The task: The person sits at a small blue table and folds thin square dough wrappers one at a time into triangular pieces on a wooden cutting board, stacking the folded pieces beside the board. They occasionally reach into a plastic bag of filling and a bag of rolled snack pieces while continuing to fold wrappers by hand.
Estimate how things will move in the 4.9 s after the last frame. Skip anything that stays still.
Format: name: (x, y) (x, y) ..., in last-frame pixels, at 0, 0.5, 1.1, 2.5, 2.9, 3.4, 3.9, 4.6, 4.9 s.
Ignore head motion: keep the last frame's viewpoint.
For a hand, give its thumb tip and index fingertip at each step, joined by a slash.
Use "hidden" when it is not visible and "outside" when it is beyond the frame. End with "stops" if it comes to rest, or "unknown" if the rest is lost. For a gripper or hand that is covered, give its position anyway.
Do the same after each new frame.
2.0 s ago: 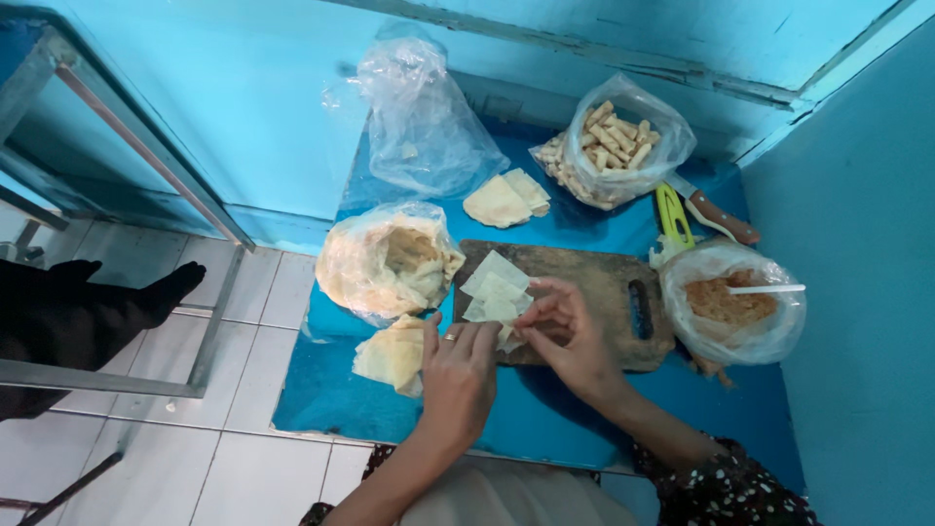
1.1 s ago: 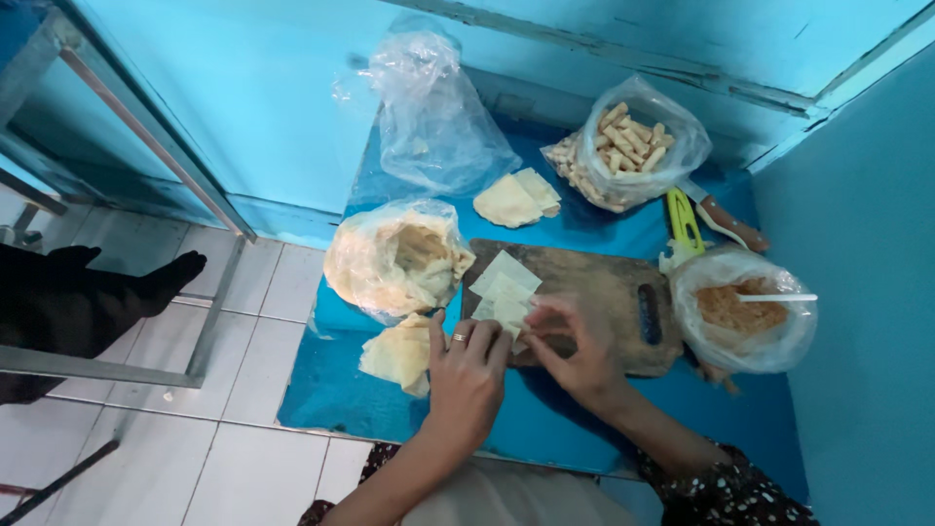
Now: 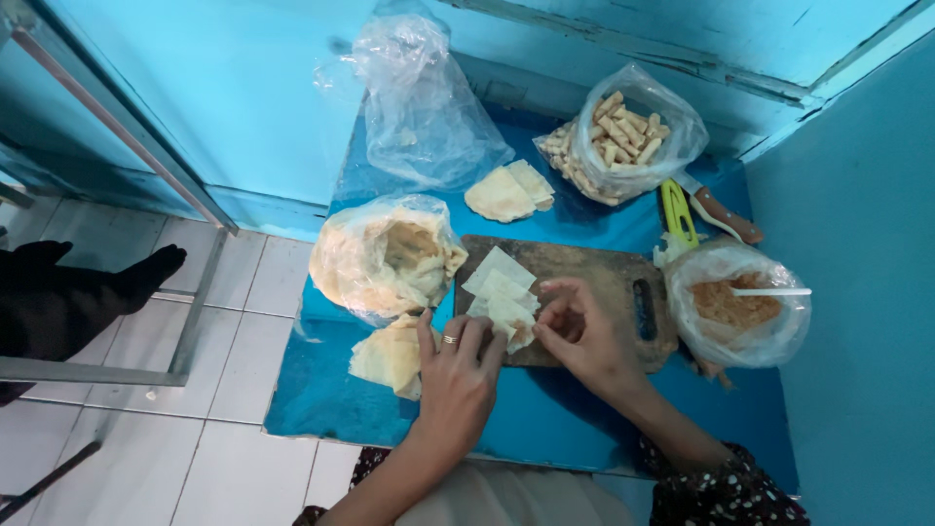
thin dough wrapper (first): (505, 324) (502, 326) (502, 324) (495, 307) (495, 297) (494, 295) (497, 285) (510, 290) (505, 288)
left hand: (493, 358)/(500, 334) (496, 357)/(500, 333) (492, 358)/(495, 330) (481, 321)/(481, 315) (487, 308)/(485, 294) (479, 303)/(484, 287) (481, 297)/(490, 264) (485, 301)/(487, 289) (484, 299)/(486, 287)
right hand: (537, 330)/(543, 288) (535, 333)/(542, 289) (521, 337)/(522, 317) (501, 310)/(507, 286) (510, 314)/(507, 296) (504, 297)/(503, 275) (499, 279)/(502, 260) (515, 304)/(511, 262) (516, 292)/(513, 265)

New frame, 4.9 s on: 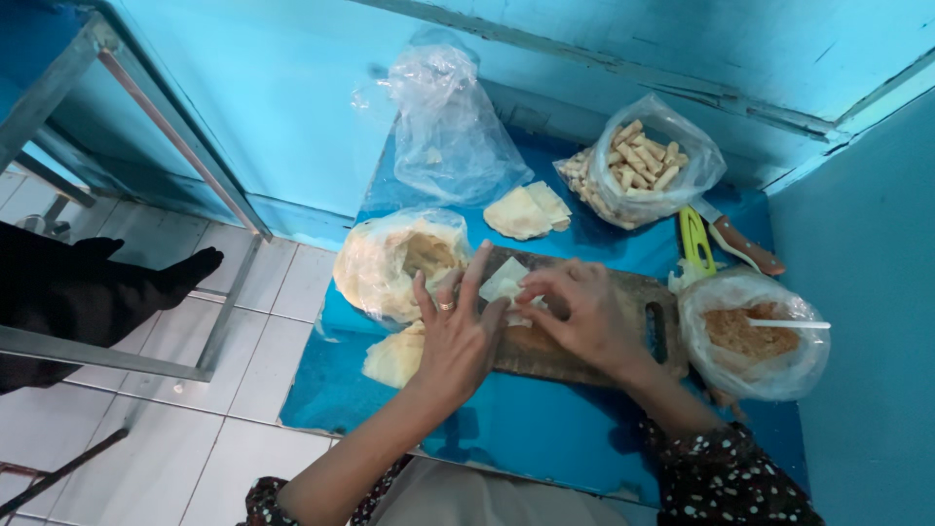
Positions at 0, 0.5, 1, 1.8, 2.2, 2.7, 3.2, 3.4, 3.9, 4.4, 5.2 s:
thin dough wrapper (first): (517, 307) (519, 291) (668, 150) hidden hidden hidden hidden hidden hidden hidden hidden
thin dough wrapper (second): hidden hidden (527, 299) (532, 336) (533, 344) (521, 344) (518, 347) (527, 345) (528, 348) (529, 350) (524, 339)
left hand: (496, 317)/(499, 305) (496, 313)/(502, 280) (497, 338)/(508, 312) (512, 363)/(523, 342) (509, 342)/(527, 312) (490, 362)/(495, 331) (499, 364)/(489, 348) (496, 364)/(491, 351) (503, 370)/(506, 357) (514, 358)/(525, 338) (508, 358)/(510, 345)
right hand: (528, 312)/(526, 285) (522, 285)/(521, 260) (666, 159)/(689, 129) (707, 342)/(710, 309) (720, 326)/(736, 285) (532, 344)/(543, 300) (550, 369)/(532, 335) (567, 347)/(562, 308) (555, 352)/(564, 306) (562, 350)/(571, 307) (537, 374)/(545, 331)

